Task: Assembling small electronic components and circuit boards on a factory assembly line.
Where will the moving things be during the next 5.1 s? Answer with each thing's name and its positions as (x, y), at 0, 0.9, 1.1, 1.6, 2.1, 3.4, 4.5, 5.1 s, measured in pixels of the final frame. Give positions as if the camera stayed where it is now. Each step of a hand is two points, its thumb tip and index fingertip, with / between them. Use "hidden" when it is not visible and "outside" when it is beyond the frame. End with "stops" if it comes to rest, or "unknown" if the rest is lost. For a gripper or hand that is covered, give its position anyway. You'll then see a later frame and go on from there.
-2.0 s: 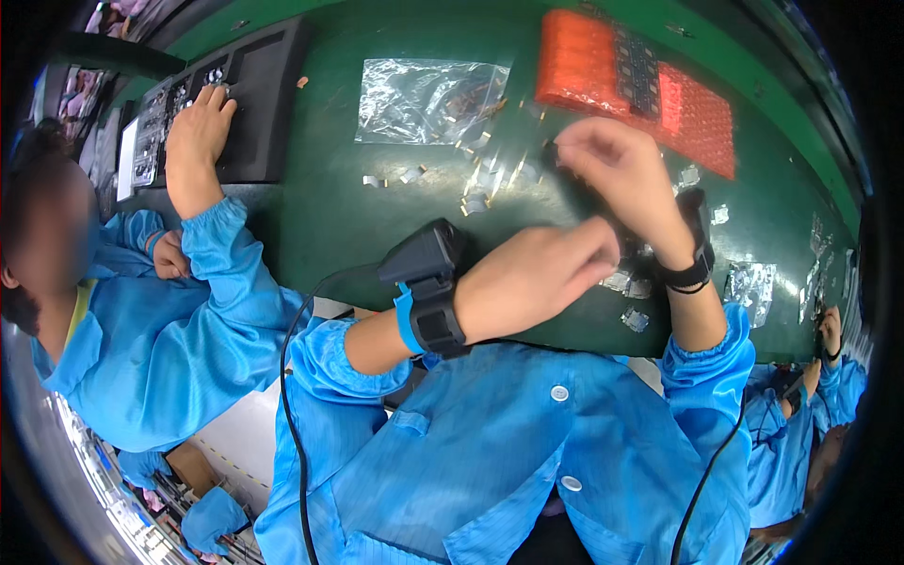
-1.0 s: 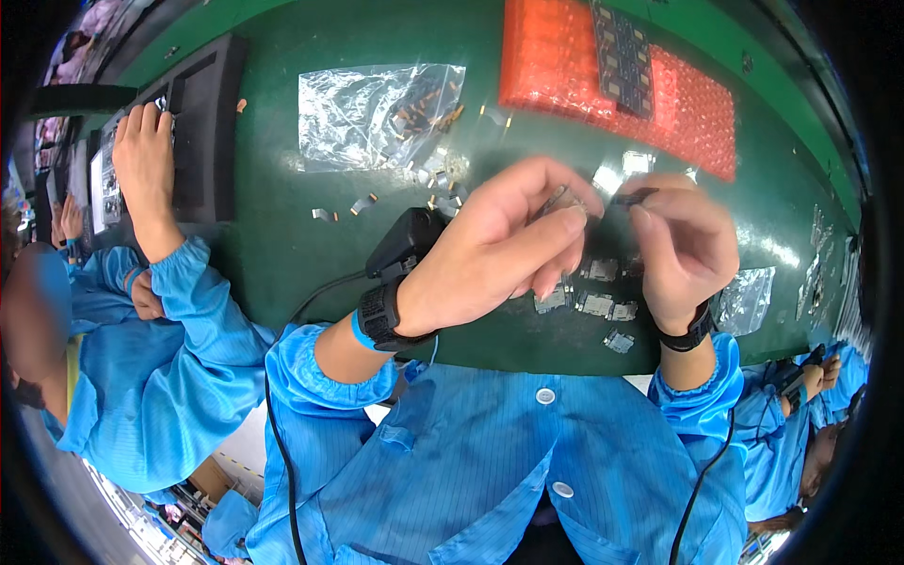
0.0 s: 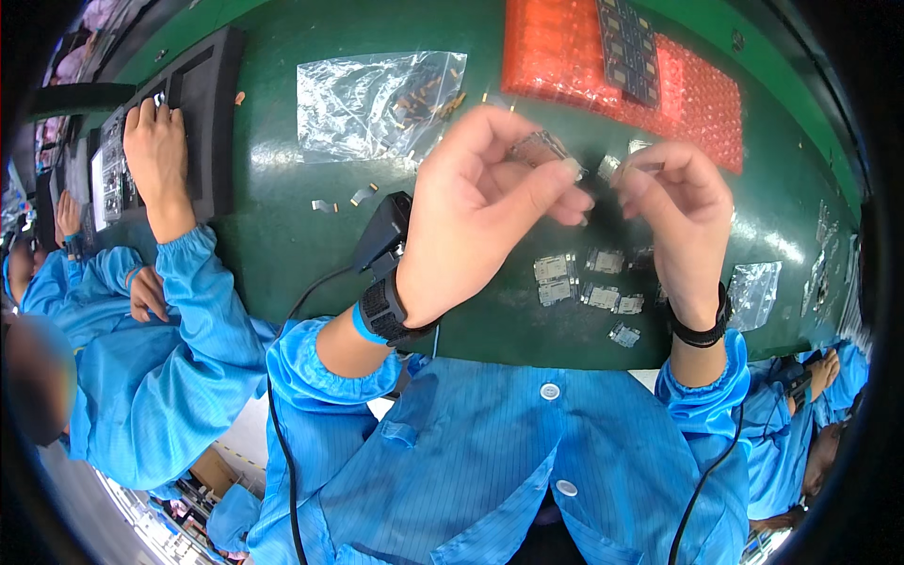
small circuit board with metal shield: (545, 147) (589, 176) (583, 183) (593, 190) (582, 193) (712, 105) (734, 35) (734, 35)
short grey flex cable: (643, 168) (636, 172) (634, 178) (628, 180) (614, 183) hidden hidden hidden
left hand: (568, 178)/(559, 145) (574, 179)/(584, 176) (582, 190)/(586, 190) (571, 197)/(578, 177) (571, 201)/(572, 174) (564, 217)/(569, 150) (550, 302)/(558, 277) (555, 309)/(558, 299)
right hand: (628, 181)/(632, 163) (619, 187)/(629, 185) (611, 195)/(630, 199) (607, 196)/(625, 203) (600, 192)/(621, 207) (692, 96)/(687, 82) (531, 187)/(520, 180) (540, 190)/(535, 185)

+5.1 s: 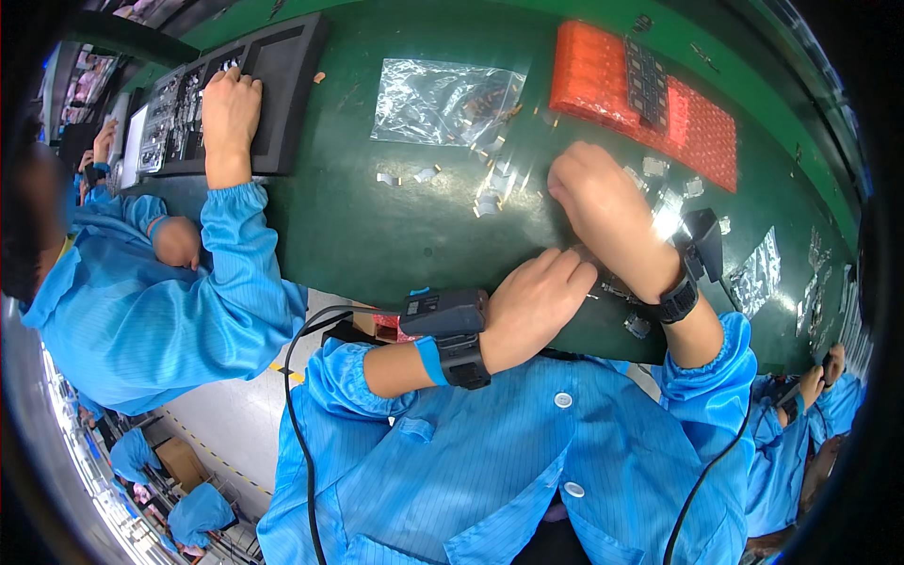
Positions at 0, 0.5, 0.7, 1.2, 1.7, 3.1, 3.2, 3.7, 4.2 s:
small circuit board with metal shield: hidden hidden hidden hidden (612, 225) (613, 172) (613, 171) (612, 176) (612, 183)
short grey flex cable: hidden hidden hidden (508, 162) (629, 175) (642, 177) (651, 173) (656, 172) (649, 178)
left hand: (579, 296)/(584, 285) (576, 294)/(580, 284) (575, 295)/(579, 284) (576, 295)/(576, 284) (605, 236)/(610, 222) (615, 184)/(623, 178) (616, 183)/(625, 180) (620, 183)/(624, 189) (613, 190)/(619, 189)
right hand: (572, 191)/(569, 185) (555, 190)/(552, 178) (530, 175)/(528, 158) (523, 164)/(525, 155) (629, 156)/(628, 144) (640, 189)/(642, 179) (654, 176)/(656, 168) (660, 180)/(659, 178) (646, 192)/(653, 185)

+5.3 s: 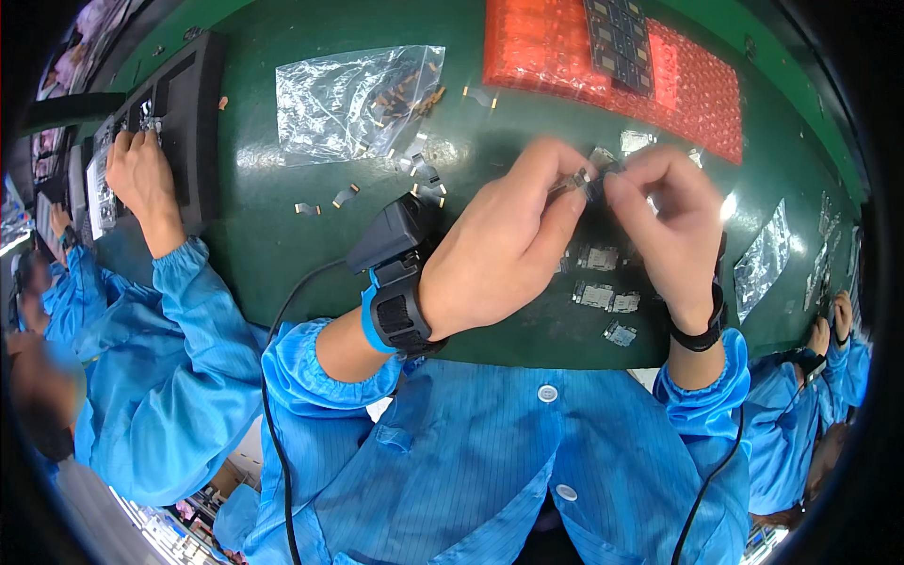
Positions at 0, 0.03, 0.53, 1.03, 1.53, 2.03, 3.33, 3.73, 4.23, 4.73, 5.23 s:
short grey flex cable: (612, 168) (612, 167) (612, 165) (592, 192) hidden hidden hidden hidden hidden hidden hidden
left hand: (578, 202)/(579, 169) (579, 203)/(579, 167) (577, 202)/(576, 141) (566, 212)/(573, 135) (544, 271)/(554, 244) (547, 281)/(549, 258) (663, 314)/(648, 286) (356, 363)/(361, 360) (398, 370)/(398, 369) (391, 370)/(391, 369) (332, 349)/(326, 340)
right hand: (608, 187)/(619, 186) (607, 187)/(618, 186) (598, 192)/(607, 183) (599, 195)/(595, 185) outside (517, 180)/(515, 170) (682, 75)/(665, 48) (709, 98)/(691, 69) (702, 151)/(692, 118) (711, 142)/(693, 109) (673, 180)/(675, 136)

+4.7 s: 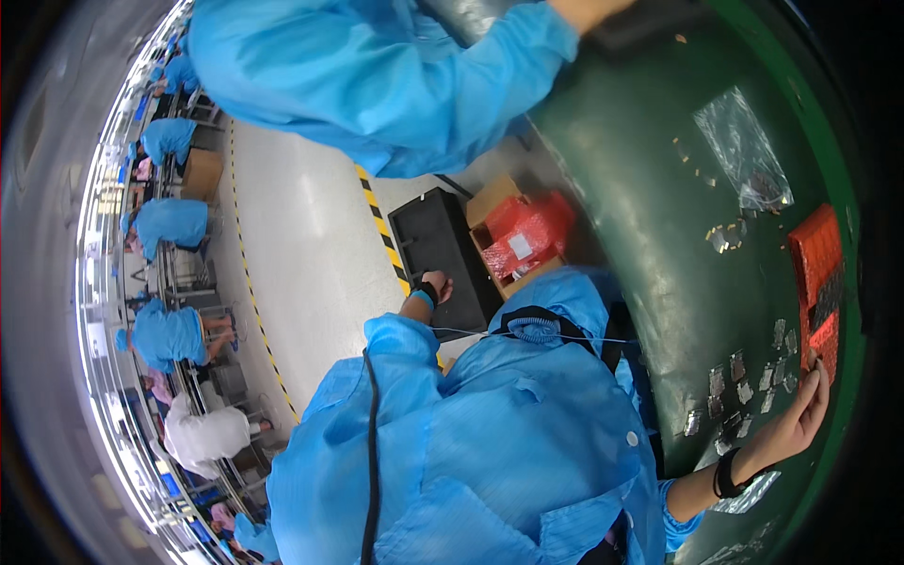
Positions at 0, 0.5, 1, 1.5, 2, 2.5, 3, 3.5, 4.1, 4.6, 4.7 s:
small circuit board with metal shield: hidden hidden (784, 273) (803, 320) (799, 315) (800, 336) (793, 296) (795, 305) (788, 333) stops
short grey flex cable: hidden hidden (789, 353) (806, 361) (793, 354) (791, 353) (789, 352) (787, 351) (797, 360) stops
left hand: (441, 278)/(444, 278) (491, 215)/(492, 205) (788, 286)/(798, 269) (802, 327)/(806, 325) (794, 332)/(804, 320) (785, 358)/(801, 334) (791, 331)/(804, 302) (795, 335)/(801, 307) (789, 342)/(786, 342) stops
right hand: (816, 382)/(821, 363) (790, 379)/(806, 364) (783, 365)/(792, 351) (806, 371)/(801, 365) (791, 361)/(786, 357) (766, 372)/(763, 377) (783, 360)/(782, 352) (780, 356)/(784, 353) (798, 371)/(798, 366) stops

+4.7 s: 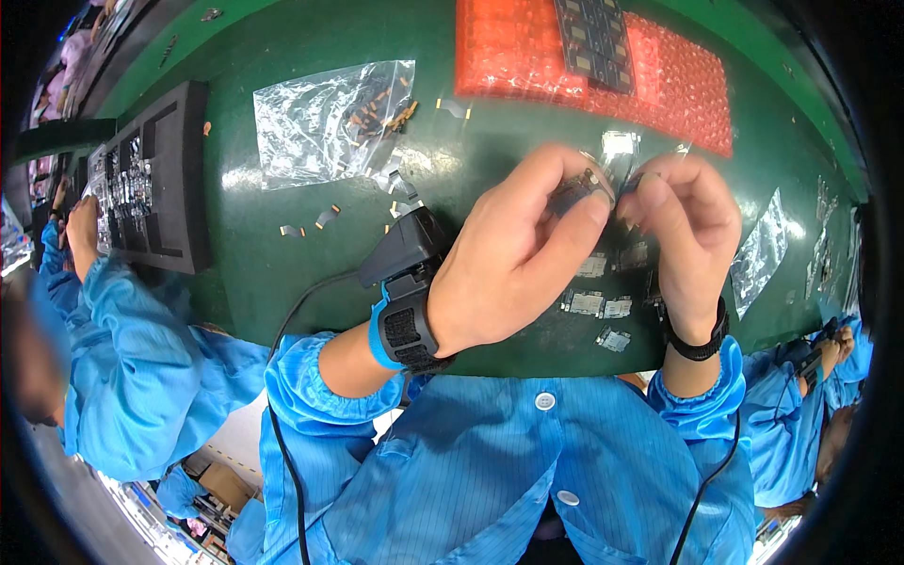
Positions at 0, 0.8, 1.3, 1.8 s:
left hand: (590, 201)/(595, 193) (581, 205)/(578, 171) stops
right hand: (645, 188)/(640, 181) (631, 189)/(634, 187) (620, 195)/(628, 190) (611, 198)/(620, 198)

